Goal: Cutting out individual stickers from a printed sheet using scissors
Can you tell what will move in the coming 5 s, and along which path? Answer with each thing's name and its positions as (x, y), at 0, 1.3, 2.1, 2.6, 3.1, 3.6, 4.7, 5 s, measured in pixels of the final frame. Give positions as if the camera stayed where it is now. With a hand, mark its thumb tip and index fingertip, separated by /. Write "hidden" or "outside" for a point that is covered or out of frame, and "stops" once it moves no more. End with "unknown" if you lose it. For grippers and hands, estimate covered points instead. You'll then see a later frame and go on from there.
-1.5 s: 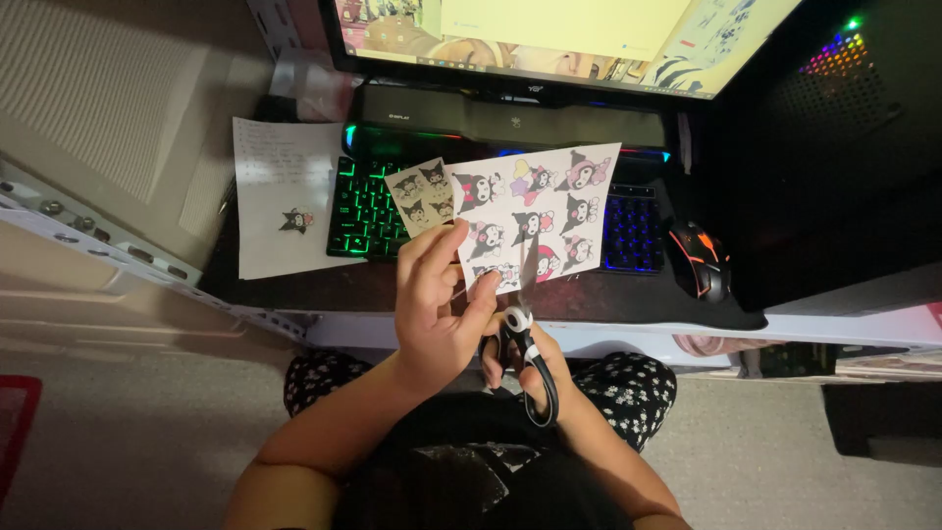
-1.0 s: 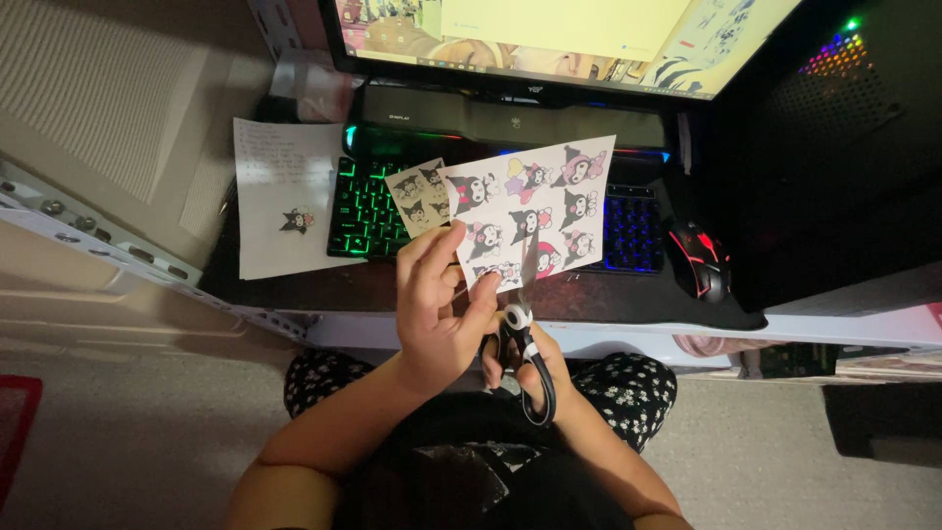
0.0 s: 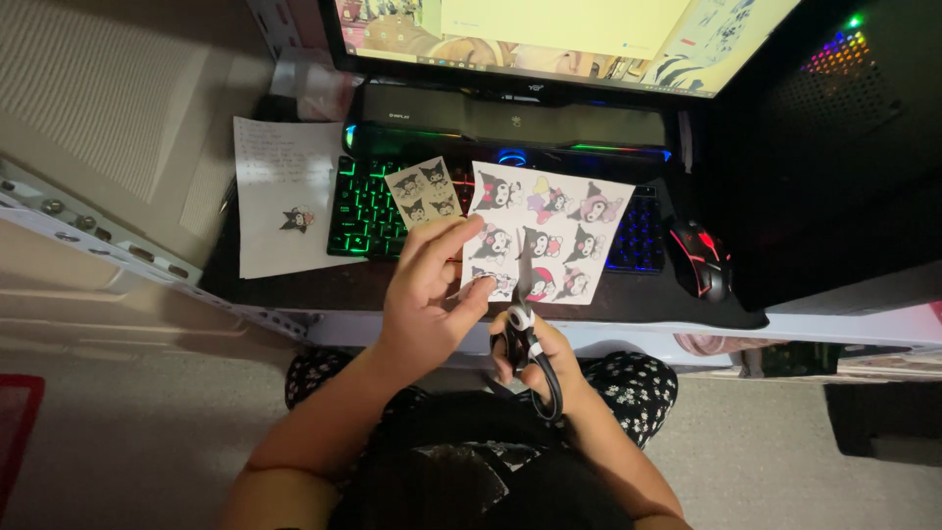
black-handled scissors: (520, 317) (514, 320) (518, 319) (514, 329) (513, 332) (514, 335) (530, 288) (518, 254)
printed cartoon sticker sheet: (545, 237) (541, 260) (531, 247) (531, 250) (526, 250) (533, 250) (545, 233) (538, 211)
straight three-sticker strip: hidden hidden hidden hidden hidden hidden (509, 246) (492, 214)
left hand: (488, 284)/(470, 222) (484, 298)/(491, 244) (491, 302)/(482, 252) (484, 275)/(479, 237) (487, 281)/(480, 242) (496, 290)/(483, 251) (498, 255)/(495, 213) (480, 230)/(478, 185)
right hand: (528, 380)/(492, 329) (543, 384)/(477, 337) (531, 369)/(479, 330) (515, 370)/(479, 335) (512, 369)/(479, 346) (506, 365)/(484, 349) (518, 306)/(501, 304) (507, 275)/(499, 282)

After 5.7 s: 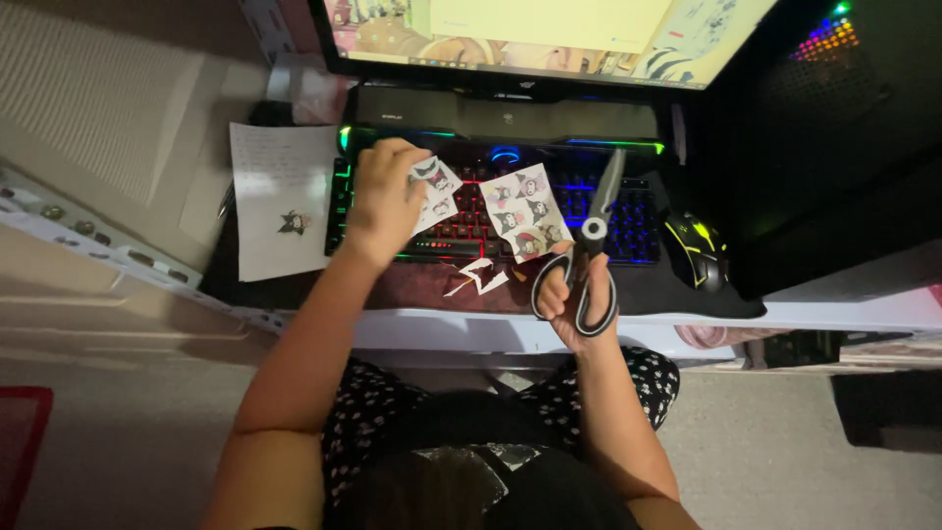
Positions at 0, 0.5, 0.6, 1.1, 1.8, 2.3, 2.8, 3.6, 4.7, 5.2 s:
black-handled scissors: (595, 230) (612, 236) (616, 235) (564, 290) (534, 253) (536, 253) (544, 247) (547, 255) (543, 258) (552, 262)
printed cartoon sticker sheet: (525, 212) (537, 218) (533, 212) (528, 119) (494, 117) (493, 120) (507, 114) (525, 130) (557, 153) (570, 160)
straight three-sticker strip: (433, 193) (406, 205) stops
left hand: (421, 185)/(426, 156) (505, 218)/(510, 161) (502, 195)/(514, 166) (518, 126)/(504, 65) (520, 182)/(506, 110) (518, 184)/(507, 113) (521, 187)/(511, 113) (520, 190)/(520, 119) (534, 190)/(542, 136) (545, 202)/(548, 149)
right hand: (607, 255)/(557, 246) (628, 262)/(577, 248) (630, 263)/(580, 247) (558, 349)/(528, 293) (519, 312)/(503, 261) (518, 312)/(505, 262) (528, 300)/(510, 258) (531, 314)/(517, 268) (531, 314)/(511, 267) (543, 300)/(518, 256)

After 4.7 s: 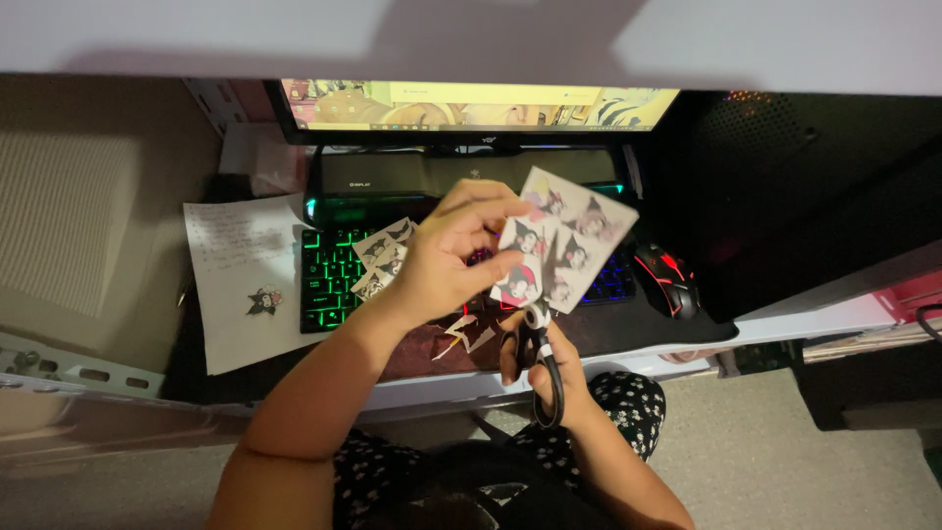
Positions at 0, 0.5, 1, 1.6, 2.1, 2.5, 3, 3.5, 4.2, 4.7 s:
black-handled scissors: (537, 315) (547, 318) (554, 315) (565, 300) (567, 298) (562, 302) (553, 300) (548, 303) (537, 308) (538, 311)
printed cartoon sticker sheet: (562, 240) (572, 243) (577, 249) (575, 260) (569, 266) (560, 282) (562, 288) (561, 289) (560, 280) (563, 278)
left hand: (525, 255)/(527, 203) (536, 265)/(534, 215) (540, 267)/(542, 221) (533, 277)/(546, 234) (531, 276)/(546, 240) (531, 259)/(539, 225) (524, 258)/(524, 239) (525, 263)/(517, 242) (525, 266)/(524, 244) (527, 272)/(527, 252)
right hand: (536, 377)/(504, 325) (545, 360)/(510, 314) (548, 355)/(523, 305) (577, 362)/(543, 321) (582, 369)/(553, 280) (575, 360)/(531, 299) (588, 354)/(527, 367) (564, 393)/(493, 319) (550, 376)/(497, 318) (544, 372)/(498, 315)

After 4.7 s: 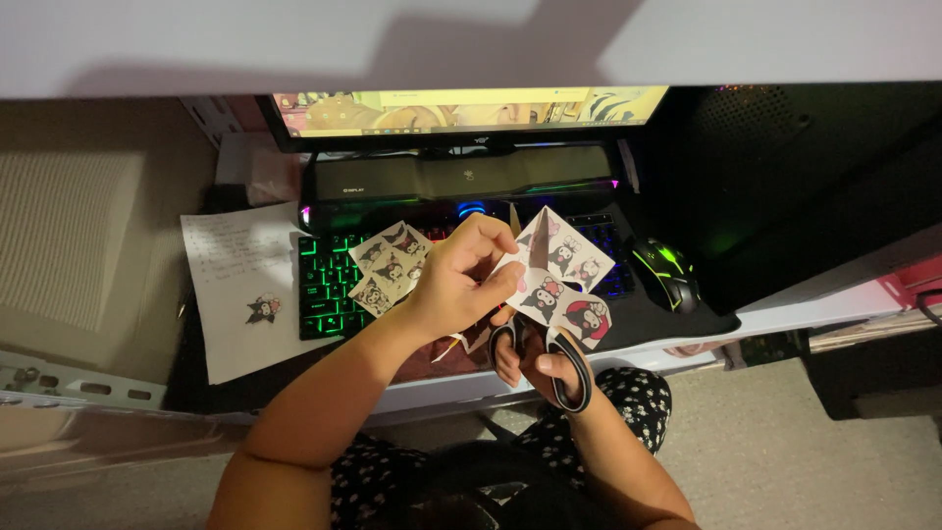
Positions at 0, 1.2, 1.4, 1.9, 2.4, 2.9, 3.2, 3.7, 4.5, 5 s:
black-handled scissors: (533, 309) (534, 301) (533, 300) (513, 296) (513, 280) (554, 279) (620, 295) (600, 298) (551, 301) (550, 307)
printed cartoon sticker sheet: (555, 275) (539, 290) (540, 287) (535, 269) (535, 269) (535, 269) (552, 278) (563, 235) (516, 258) (510, 264)
wavy three-sticker strip: hidden hidden hidden (476, 289) (473, 259) (463, 260) (456, 300) stops
left hand: (519, 270)/(517, 251) (508, 262)/(501, 234) (501, 255)/(498, 227) (484, 225)/(475, 193) (474, 212)/(469, 188) (466, 216)/(466, 204) (515, 253)/(514, 215) (512, 236)/(515, 203) (481, 264)/(505, 222) (472, 262)/(501, 223)
right hand: (540, 371)/(494, 314) (529, 369)/(495, 339) (527, 368)/(507, 355) (510, 344)/(493, 319) (508, 315)/(512, 336) (543, 316)/(523, 297) (598, 329)/(581, 289) (578, 345)/(562, 299) (555, 355)/(533, 315) (558, 354)/(535, 323)

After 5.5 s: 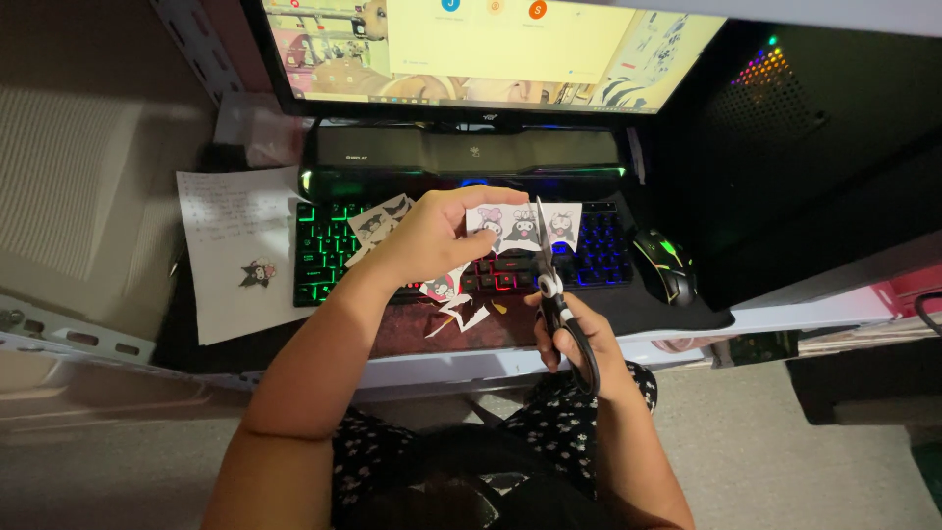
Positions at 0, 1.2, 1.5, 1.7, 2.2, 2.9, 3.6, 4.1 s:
black-handled scissors: (549, 284) (543, 274) (551, 276) (551, 280) (549, 279) (539, 276) (532, 300) (546, 296)
printed cartoon sticker sheet: (524, 227) (540, 226) (560, 239) (563, 244) (567, 241) (547, 227) (474, 203) (489, 207)
left hand: (475, 235)/(510, 201) (617, 529)/(672, 499) outside/(676, 517) outside outside (516, 225)/(547, 193) (460, 209)/(490, 182) (487, 207)/(489, 198)
right hand: (556, 333)/(532, 305) (545, 309)/(519, 291) (552, 312)/(524, 294) (551, 315)/(526, 297) (552, 322)/(525, 296) (537, 316)/(520, 303) (549, 335)/(518, 326) (566, 335)/(529, 317)

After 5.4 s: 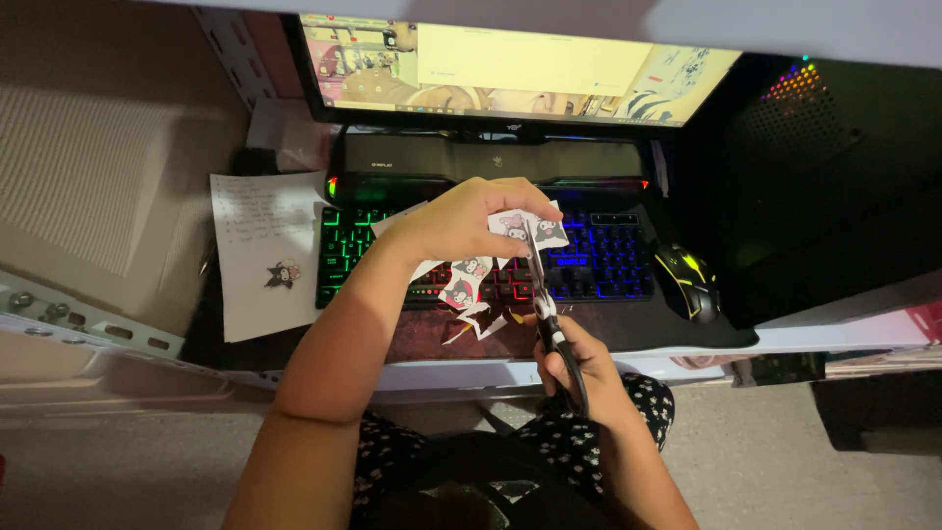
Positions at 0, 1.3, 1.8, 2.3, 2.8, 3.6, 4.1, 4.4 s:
black-handled scissors: (545, 305) (544, 296) (595, 278) (595, 279) (596, 280) (540, 382) (540, 388) (533, 395)
printed cartoon sticker sheet: (521, 230) (526, 233) (487, 220) hidden hidden (487, 258) stops
single cartoon sticker: (549, 230) (551, 233) (531, 235) (536, 234) (540, 232) (509, 334) (523, 360) (519, 356)
left hand: (523, 251)/(557, 218) (525, 255)/(557, 221) (479, 235)/(494, 221) (531, 247)/(530, 216) (532, 229)/(549, 211) (515, 344)/(503, 316) (511, 365)/(529, 335) (516, 360)/(521, 325)
right hand: (547, 353)/(527, 321) (541, 344)/(530, 315) (581, 313)/(568, 291) (583, 313)/(569, 291) (584, 314)/(570, 292) (541, 479)/(502, 373) (541, 463)/(508, 383) (548, 484)/(500, 402)

